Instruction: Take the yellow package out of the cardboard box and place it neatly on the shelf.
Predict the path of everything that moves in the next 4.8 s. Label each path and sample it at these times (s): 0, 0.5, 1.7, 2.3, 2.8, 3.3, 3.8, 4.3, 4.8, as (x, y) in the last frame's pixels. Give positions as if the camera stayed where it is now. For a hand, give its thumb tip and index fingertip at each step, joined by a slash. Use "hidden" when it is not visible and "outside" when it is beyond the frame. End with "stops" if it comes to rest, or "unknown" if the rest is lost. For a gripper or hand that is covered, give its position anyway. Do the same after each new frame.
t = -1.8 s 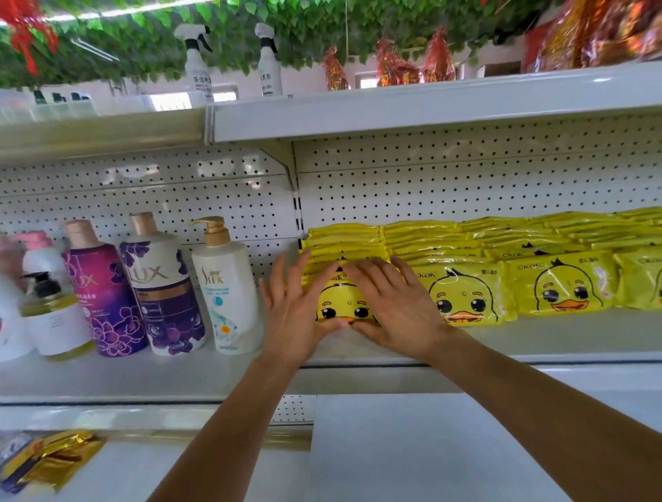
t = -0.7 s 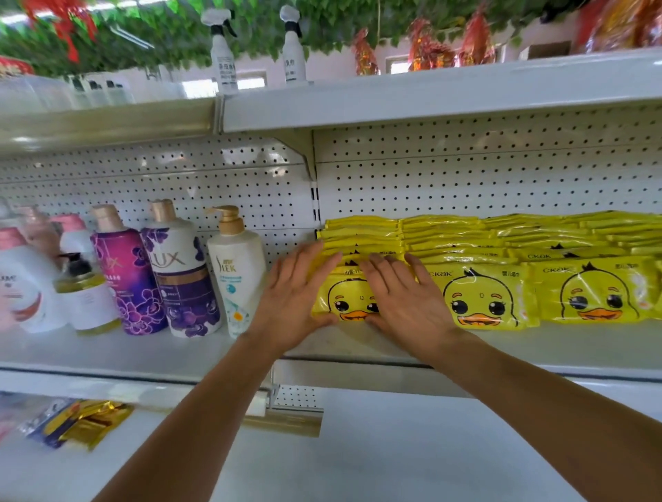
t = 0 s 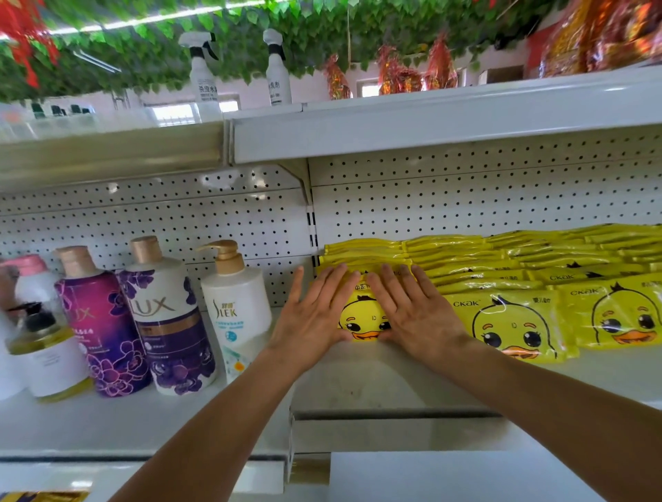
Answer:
yellow duck wipes pack: (365, 317) (369, 319) (350, 321) stops
yellow duck wipes pack: (509, 325) (509, 325) (483, 314) (472, 306) (483, 309) (459, 310) stops
yellow duck wipes pack: (621, 313) (621, 313) (621, 313) (621, 313) (621, 313) (621, 313) (610, 307) (584, 296) (581, 295)
left hand: (345, 350)/(344, 275) (359, 332)/(359, 262) (456, 348)/(457, 272) (456, 331)/(450, 262) (470, 325)/(473, 260) (610, 343)/(605, 277) (578, 339)/(593, 265) (557, 321)/(572, 253) (554, 316)/(568, 252)
right hand: (385, 349)/(381, 274) (383, 330)/(387, 258) (496, 336)/(485, 273) (482, 325)/(474, 267) (494, 329)/(487, 264) outside (638, 342)/(628, 263) (606, 325)/(600, 252) (599, 321)/(593, 251)

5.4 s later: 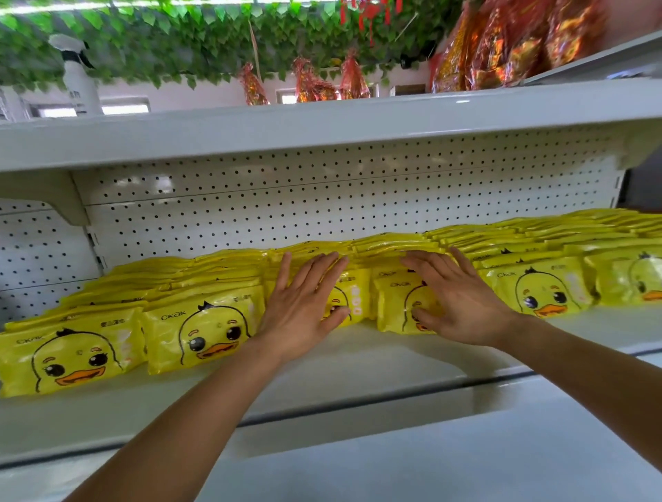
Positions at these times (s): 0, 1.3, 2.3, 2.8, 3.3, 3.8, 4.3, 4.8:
yellow duck wipes pack: (416, 301) (414, 289) (402, 293) stops
yellow duck wipes pack: (538, 289) (538, 289) (515, 295) (515, 292) (502, 285) (505, 279) stops
yellow duck wipes pack: (631, 276) (631, 276) (631, 276) (631, 276) (631, 276) (631, 276) (631, 276) (617, 280)
left hand: (348, 306)/(342, 256) (407, 306)/(393, 251) (523, 308)/(511, 259) (522, 317)/(513, 255) (506, 304)/(506, 239) (506, 288)/(514, 236) (604, 280)/(578, 241) (637, 305)/(614, 241)
right hand: (415, 310)/(402, 260) (429, 301)/(422, 253) (571, 293)/(555, 257) (558, 308)/(545, 252) (527, 303)/(517, 243) (518, 290)/(513, 237) (622, 273)/(592, 253) outside/(645, 244)

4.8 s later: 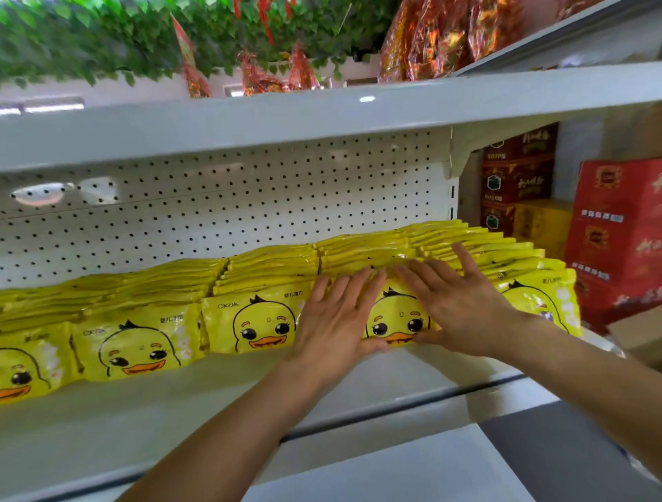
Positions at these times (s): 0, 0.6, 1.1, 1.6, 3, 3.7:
yellow duck wipes pack: (393, 314) (388, 311) (383, 304) (377, 300) stops
yellow duck wipes pack: (533, 305) (533, 305) (533, 305) (533, 305) (490, 305) (481, 298)
left hand: (387, 350)/(373, 274) (387, 336)/(373, 273) (380, 323)/(373, 256) (379, 314)/(371, 251) (524, 333)/(529, 272) (509, 314)/(506, 261)
right hand: (425, 353)/(415, 274) (403, 330)/(387, 252) (395, 319)/(378, 248) (389, 312)/(376, 245) (549, 334)/(544, 240) (536, 263)/(524, 217)

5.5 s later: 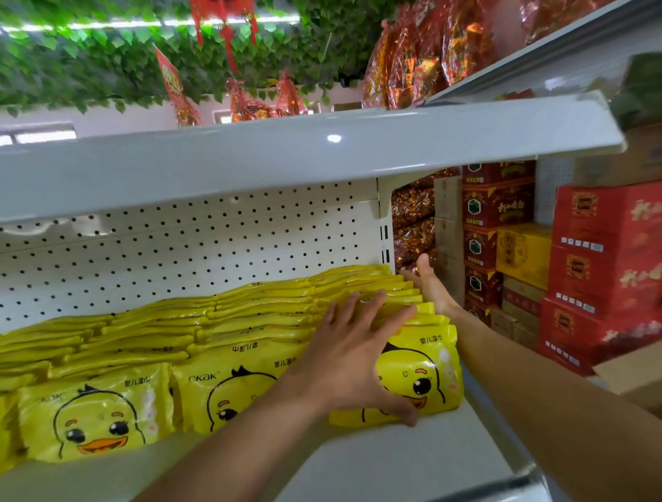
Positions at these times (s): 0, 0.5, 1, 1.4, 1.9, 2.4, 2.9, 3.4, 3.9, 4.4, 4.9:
yellow duck wipes pack: (238, 391) (238, 391) (238, 391) (238, 391) (238, 391) (238, 391) (238, 391) (251, 384) (251, 382) (261, 385) (261, 385)
yellow duck wipes pack: (401, 375) (399, 375) (396, 375) (390, 374) (391, 369) (386, 366) (384, 388) (386, 371) (392, 364) (406, 362) (406, 362)

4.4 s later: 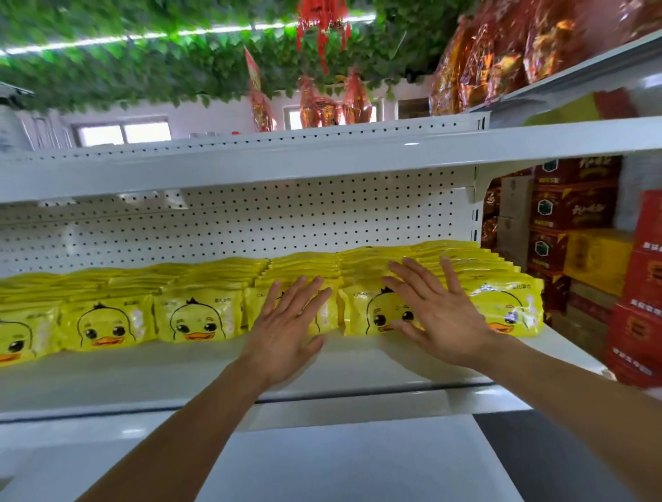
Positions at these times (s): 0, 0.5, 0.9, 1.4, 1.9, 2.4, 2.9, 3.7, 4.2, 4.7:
yellow duck wipes pack: (106, 323) (106, 323) (106, 323) (106, 323) (106, 323) (106, 323) (106, 323) (119, 320) (98, 321) (98, 321)
yellow duck wipes pack: (198, 316) (198, 316) (198, 316) (213, 318) (223, 315) (215, 315) (195, 315) stops
yellow duck wipes pack: (292, 309) (294, 310) (302, 309) (299, 307) (305, 306) (314, 309) (314, 309) (314, 309) (314, 309) hidden
left hand: (324, 338)/(325, 293) (277, 320)/(273, 268) (277, 325)/(277, 270) (210, 339)/(214, 277) (222, 334)/(225, 278) (214, 335)/(212, 279) (142, 336)/(147, 286) (107, 332)/(102, 275) (33, 340)/(56, 295) outside/(0, 312)
right hand: (394, 318)/(389, 280) (297, 330)/(296, 274) (300, 326)/(298, 278) (250, 329)/(268, 277) (251, 326)/(273, 282) (228, 326)/(239, 277) (172, 317)/(201, 281) (116, 333)/(145, 289) (77, 329)/(120, 291) (7, 365)/(27, 305)

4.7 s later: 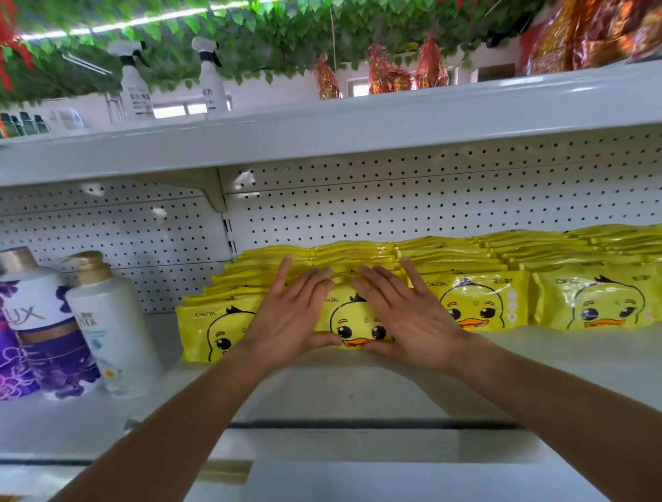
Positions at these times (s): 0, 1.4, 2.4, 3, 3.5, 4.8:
yellow duck wipes pack: (219, 331) (237, 323) (252, 322) (251, 322) (230, 321) (222, 326)
left hand: (341, 341)/(320, 286) (186, 258)/(235, 279) (209, 239)/(232, 249) (207, 238)/(244, 256) (201, 239)/(220, 219) (363, 298)/(357, 258)
right hand: (364, 349)/(362, 280) (243, 352)/(249, 275) (243, 343)/(249, 257) (247, 344)/(253, 263) (241, 346)/(262, 262) (439, 330)/(438, 287)

